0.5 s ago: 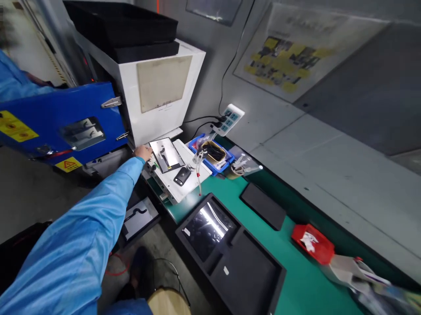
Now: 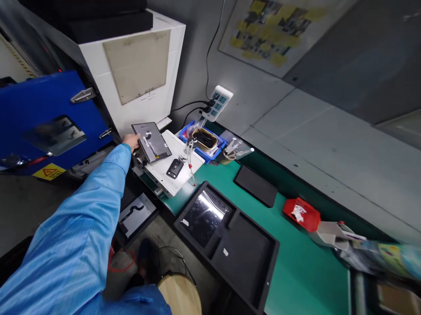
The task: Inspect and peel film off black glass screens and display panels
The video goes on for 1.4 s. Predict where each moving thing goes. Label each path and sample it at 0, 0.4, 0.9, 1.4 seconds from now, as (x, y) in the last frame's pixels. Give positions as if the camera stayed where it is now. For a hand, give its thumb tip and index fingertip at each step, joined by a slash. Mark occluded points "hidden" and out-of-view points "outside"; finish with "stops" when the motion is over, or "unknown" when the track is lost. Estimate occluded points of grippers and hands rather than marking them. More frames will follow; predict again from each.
silver-backed display panel with flex cable: (152, 142) (164, 184) (197, 293) (239, 250)

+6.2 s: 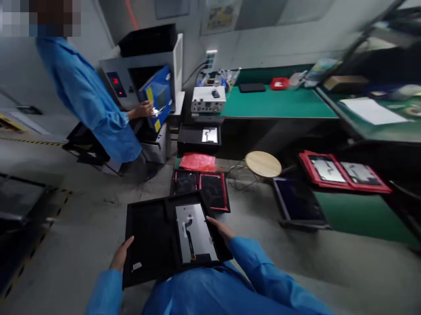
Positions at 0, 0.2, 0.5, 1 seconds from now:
silver-backed display panel with flex cable: (195, 233) (203, 223) (212, 207) (213, 202)
black foam tray with black glass screen: (174, 236) (183, 221) (194, 204) (198, 197)
left hand: (134, 236)/(136, 240) (148, 216)/(150, 216) (163, 202)/(164, 199) unknown
right hand: (205, 217)/(203, 224) (217, 210)/(213, 218) (226, 198)/(222, 203) (228, 195)/(224, 198)

